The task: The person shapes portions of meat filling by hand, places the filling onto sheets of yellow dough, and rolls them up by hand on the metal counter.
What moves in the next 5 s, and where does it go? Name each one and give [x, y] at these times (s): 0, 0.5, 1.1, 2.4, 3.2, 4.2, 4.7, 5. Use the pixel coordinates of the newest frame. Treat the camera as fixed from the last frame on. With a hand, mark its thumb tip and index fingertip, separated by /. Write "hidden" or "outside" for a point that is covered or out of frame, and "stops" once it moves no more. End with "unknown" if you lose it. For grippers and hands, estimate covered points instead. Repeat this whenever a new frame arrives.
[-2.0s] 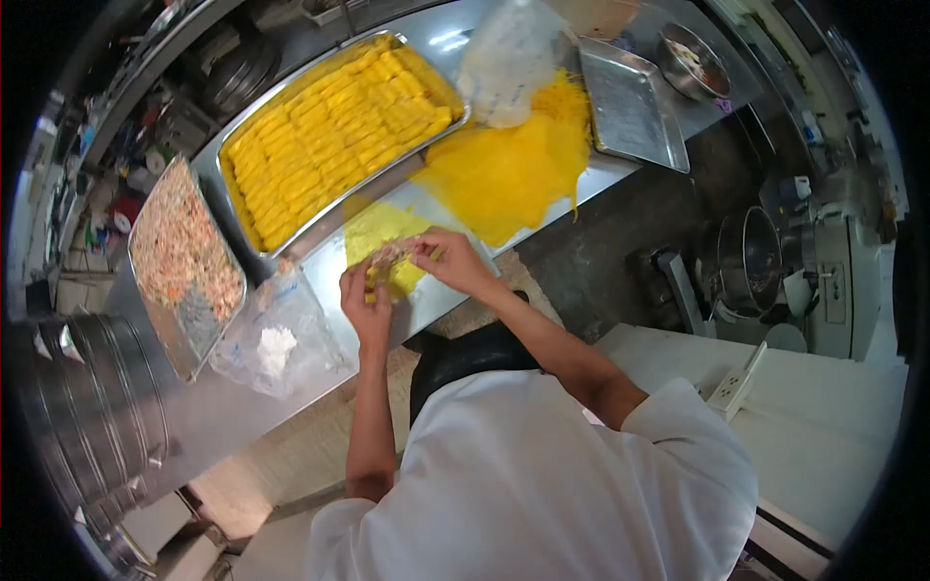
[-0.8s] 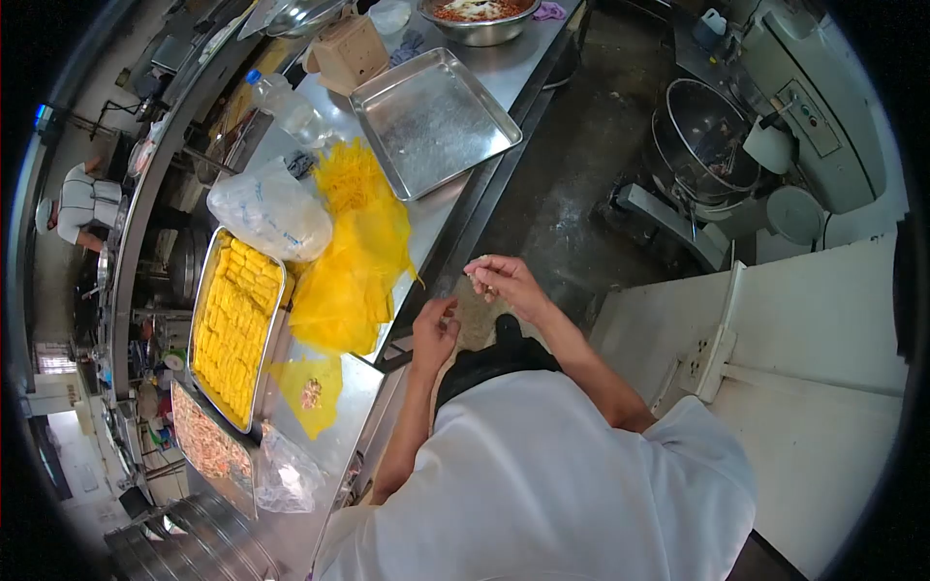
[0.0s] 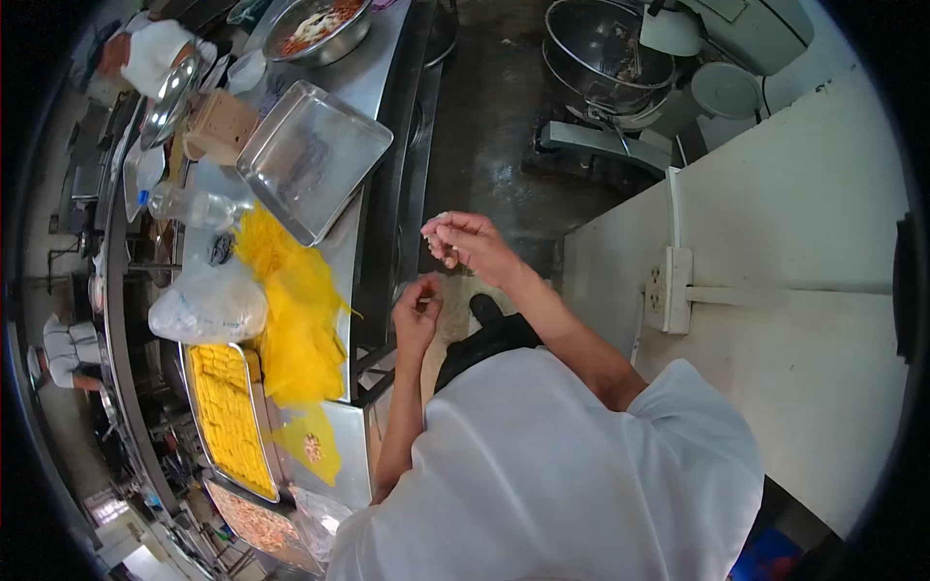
left hand: [436, 295]/[437, 274] [410, 201]/[435, 181] [344, 85]/[372, 68] [321, 100]/[321, 92] [314, 120]/[310, 108] unknown
right hand: [441, 226]/[426, 231] [492, 161]/[477, 163] [438, 53]/[426, 57] [352, 50]/[349, 59] [337, 66]/[335, 79] [352, 40]/[348, 51] [352, 41]/[348, 51] [365, 27]/[361, 38]

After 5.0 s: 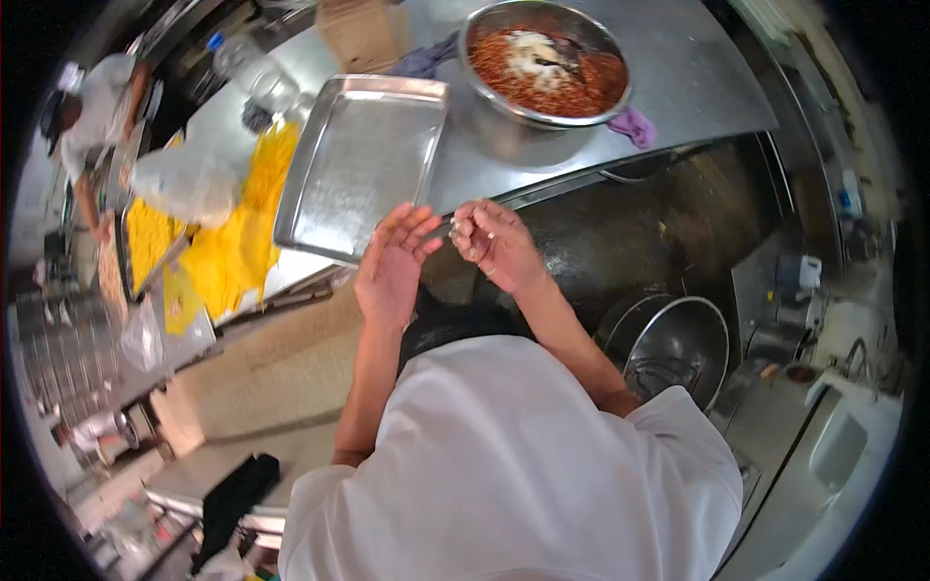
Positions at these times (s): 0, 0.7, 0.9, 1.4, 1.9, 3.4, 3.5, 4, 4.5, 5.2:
left hand: [373, 228]/[409, 199] [543, 205]/[576, 203] [556, 193]/[590, 197] unknown
right hand: [484, 206]/[462, 211] [634, 242]/[617, 235] [645, 251]/[629, 242] [647, 273]/[634, 259] [626, 280]/[612, 266] [627, 348]/[631, 319] [623, 340]/[623, 313] [664, 271]/[657, 250] [683, 216]/[668, 198] [569, 173]/[541, 169]

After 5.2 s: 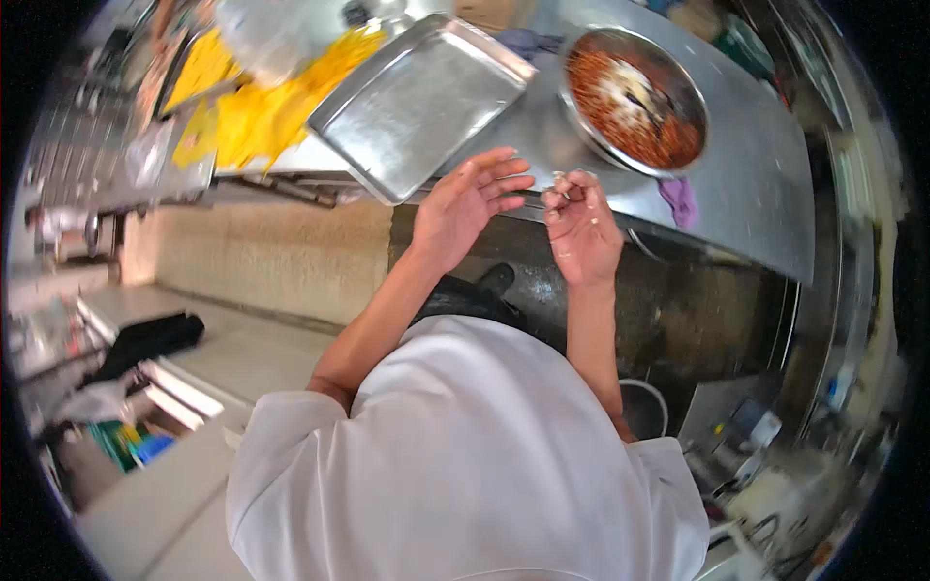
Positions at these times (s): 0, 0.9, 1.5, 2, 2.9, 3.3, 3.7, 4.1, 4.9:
left hand: [467, 157]/[511, 145] [180, 319]/[183, 280] [181, 310]/[180, 279] [185, 326]/[183, 298] [162, 380]/[156, 357] unknown
right hand: [600, 190]/[577, 172] [211, 245]/[206, 256] [185, 222]/[180, 235] [174, 245]/[172, 259] [144, 307]/[144, 317] [140, 313]/[141, 324] [134, 302]/[135, 312] [129, 295]/[130, 306] [130, 290]/[130, 299]

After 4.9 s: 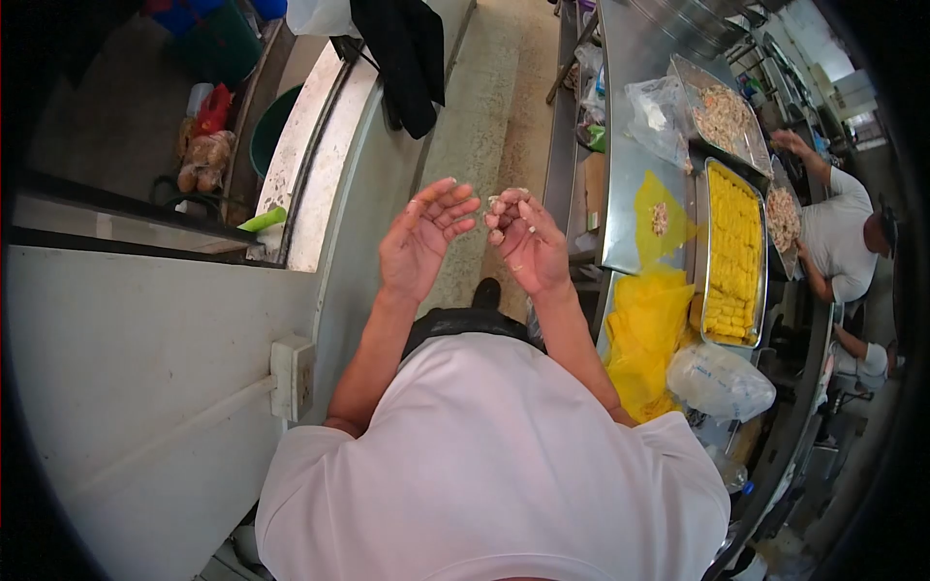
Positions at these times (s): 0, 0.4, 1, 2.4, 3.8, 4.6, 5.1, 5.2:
right hand: [528, 201]/[509, 193] [535, 194]/[517, 185] [571, 170]/[553, 160] [641, 159]/[629, 144] [594, 97]/[576, 87] [554, 94]/[540, 85] [545, 89]/[530, 80] [545, 90]/[531, 81]

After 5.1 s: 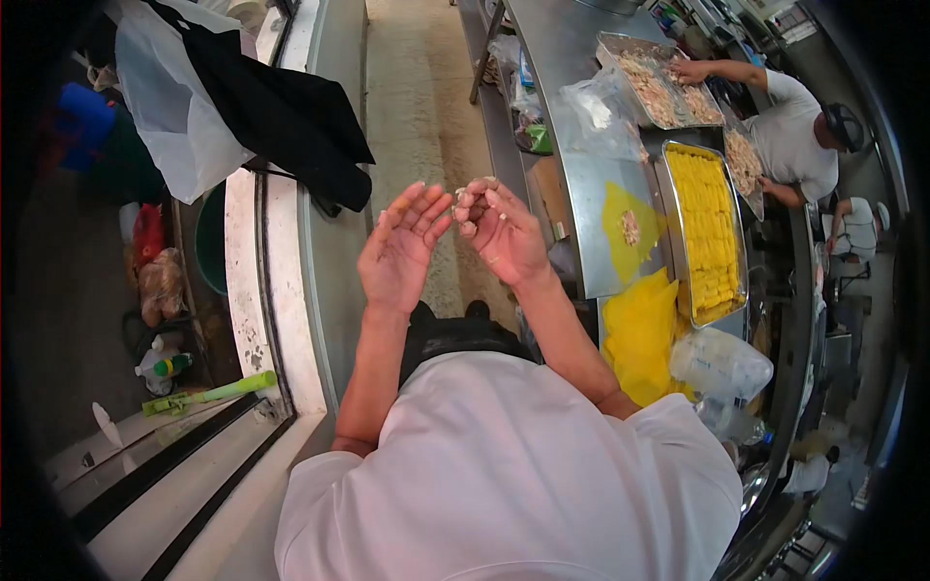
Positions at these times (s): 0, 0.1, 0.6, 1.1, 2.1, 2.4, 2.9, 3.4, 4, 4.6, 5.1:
right hand: [495, 189]/[476, 183] [496, 192]/[477, 186] [519, 211]/[502, 201] [536, 224]/[519, 214] [528, 170]/[511, 161] [540, 136]/[526, 127] [543, 109]/[528, 104] [551, 92]/[539, 84] [594, 106]/[584, 96] [604, 150]/[595, 134] [619, 191]/[616, 177]

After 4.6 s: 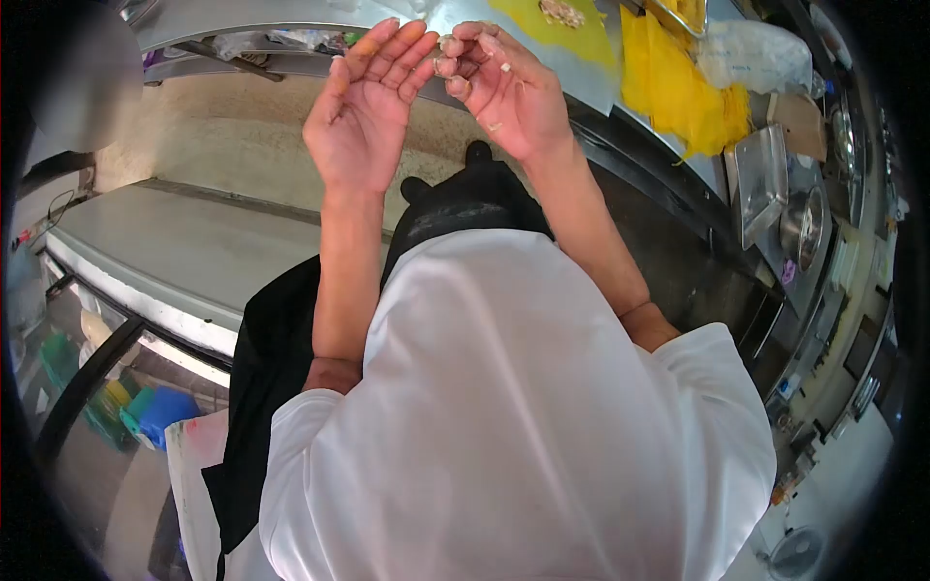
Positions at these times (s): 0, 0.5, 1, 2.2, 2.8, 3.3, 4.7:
left hand: [333, 53]/[395, 16] [426, 32]/[486, 18] [468, 24]/[523, 16] [551, 4]/[581, 7] [558, 21]/[550, 3] [543, 17]/outside outside
right hand: [498, 35]/[461, 30] [571, 58]/[547, 44] [596, 52]/[570, 39] [628, 39]/[611, 28] [604, 33]/[599, 26] [565, 19]/[564, 3] [600, 32]/[603, 36]

